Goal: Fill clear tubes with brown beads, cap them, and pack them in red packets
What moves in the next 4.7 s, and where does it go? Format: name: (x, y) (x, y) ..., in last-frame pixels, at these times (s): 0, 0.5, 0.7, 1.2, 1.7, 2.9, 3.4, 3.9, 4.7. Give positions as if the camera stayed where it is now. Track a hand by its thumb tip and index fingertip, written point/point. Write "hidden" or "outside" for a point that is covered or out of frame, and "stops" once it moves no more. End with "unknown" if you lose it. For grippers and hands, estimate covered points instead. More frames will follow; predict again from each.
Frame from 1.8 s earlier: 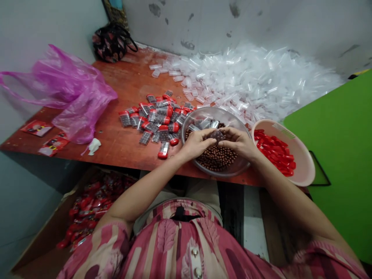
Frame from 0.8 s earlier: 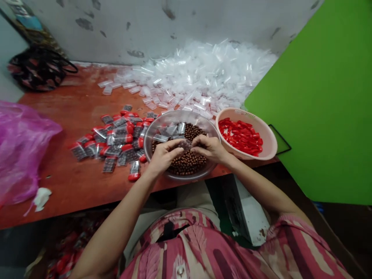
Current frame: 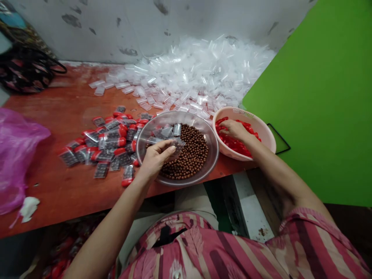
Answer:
clear tube of brown beads: (177, 144) (179, 146) (173, 145) (177, 146) (172, 147) (174, 144) (171, 144) (121, 127) hidden
red plastic cap: (221, 124) (188, 133) (172, 134) (180, 136) (174, 139) (175, 136) (170, 136) (123, 119) hidden
left hand: (177, 147)/(177, 142) (177, 151)/(180, 143) (172, 148)/(175, 140) (175, 150)/(180, 142) (173, 151)/(178, 143) (172, 148)/(175, 142) (172, 147)/(172, 141) (128, 120)/(118, 112) (150, 135)/(151, 127)
right hand: (221, 130)/(219, 129) (191, 142)/(192, 133) (178, 150)/(174, 139) (184, 146)/(184, 131) (179, 148)/(177, 141) (174, 155)/(172, 128) (171, 155)/(171, 129) (229, 124)/(225, 124) (177, 145)/(174, 141)

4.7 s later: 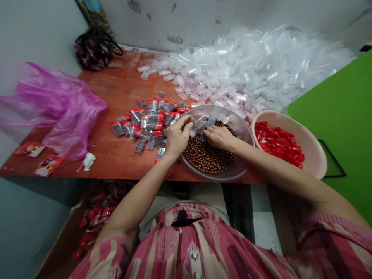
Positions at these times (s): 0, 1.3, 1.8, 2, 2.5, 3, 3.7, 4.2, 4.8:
clear tube of brown beads: (203, 136) (217, 143) (223, 147) (221, 145) (222, 143) (220, 145) (207, 146) stops
red plastic cap: hidden hidden hidden hidden (257, 129) (248, 132) (230, 137) (214, 141) (216, 142)
left hand: (191, 124)/(193, 117) (213, 143)/(217, 137) (215, 147)/(218, 140) (216, 143)/(215, 138) (218, 143)/(215, 138) (218, 146)/(219, 141) (211, 142)/(212, 139) (210, 144)/(216, 138) (209, 145)/(216, 139)
right hand: (208, 139)/(205, 135) (221, 147)/(215, 135) (231, 155)/(229, 150) (264, 131)/(259, 130) (254, 134)/(256, 135) (254, 123)/(256, 115) (223, 150)/(212, 143) (222, 145)/(213, 133) (221, 147)/(213, 137)

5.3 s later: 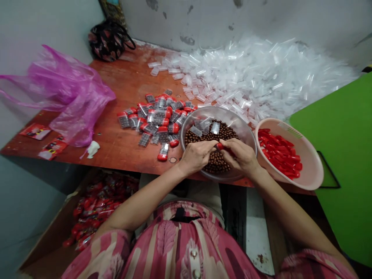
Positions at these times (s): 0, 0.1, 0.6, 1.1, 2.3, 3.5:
clear tube of brown beads: (214, 146) (214, 148) (212, 138) (217, 144) hidden hidden
red plastic cap: (220, 146) (219, 147) (219, 133) (222, 140) hidden hidden
clear tube of brown beads: (216, 128) (216, 128) (216, 128) (216, 128) (216, 128) (203, 135)
left hand: (213, 148)/(221, 144) (213, 149)/(221, 145) (211, 136)/(214, 128) (213, 143)/(219, 137) (183, 109)/(178, 97) (198, 127)/(204, 122)
right hand: (222, 151)/(216, 142) (223, 152)/(217, 142) (238, 139)/(232, 127) (226, 137)/(216, 138) (260, 131)/(256, 131) (205, 154)/(201, 147)

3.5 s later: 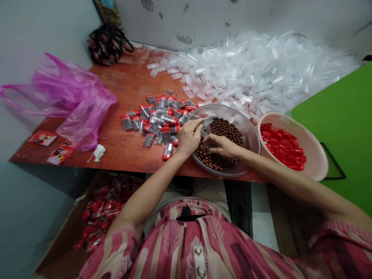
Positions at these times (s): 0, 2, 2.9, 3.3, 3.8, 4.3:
clear tube of brown beads: (206, 133) (221, 134) (220, 134) (223, 138) (222, 141) (220, 136)
red plastic cap: hidden hidden (235, 123) (229, 130) (228, 135) (225, 128)
left hand: (201, 125)/(206, 120) (226, 137)/(221, 132) (222, 136)/(222, 131) (220, 140)/(225, 135) (221, 144)/(227, 140) (218, 137)/(221, 131)

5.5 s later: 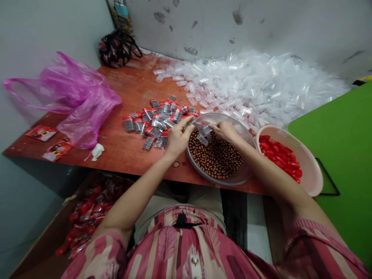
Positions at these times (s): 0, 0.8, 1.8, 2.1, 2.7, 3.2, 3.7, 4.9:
clear tube of brown beads: (207, 129) (217, 146) (226, 148) (226, 149) (222, 146) (223, 146) (227, 149) (222, 150)
red plastic cap: hidden hidden hidden hidden hidden (275, 146) (267, 142) (229, 151)
left hand: (192, 125)/(194, 116) (200, 136)/(205, 131) (226, 151)/(228, 144) (225, 151)/(226, 146) (228, 148)/(223, 142) (229, 149)/(223, 143) (231, 150)/(230, 144) (224, 153)/(230, 149)
right hand: (209, 126)/(215, 132) (225, 152)/(224, 155) (233, 152)/(228, 144) (233, 154)/(232, 150) (279, 145)/(275, 148) (273, 147)/(273, 147) (276, 143)/(277, 138) (230, 155)/(227, 150)

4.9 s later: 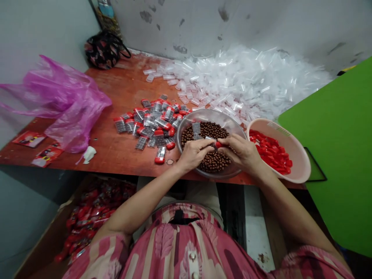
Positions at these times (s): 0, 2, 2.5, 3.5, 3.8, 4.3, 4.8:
left hand: (214, 147)/(219, 143) (181, 112)/(180, 99) (197, 133)/(200, 128) (215, 143)/(216, 132) (216, 142)/(212, 135) (220, 141)/(213, 137) (220, 143)/(215, 139)
right hand: (220, 149)/(216, 144) (221, 138)/(207, 137) (216, 139)/(214, 138) (218, 147)/(215, 137) (244, 141)/(240, 136) unknown

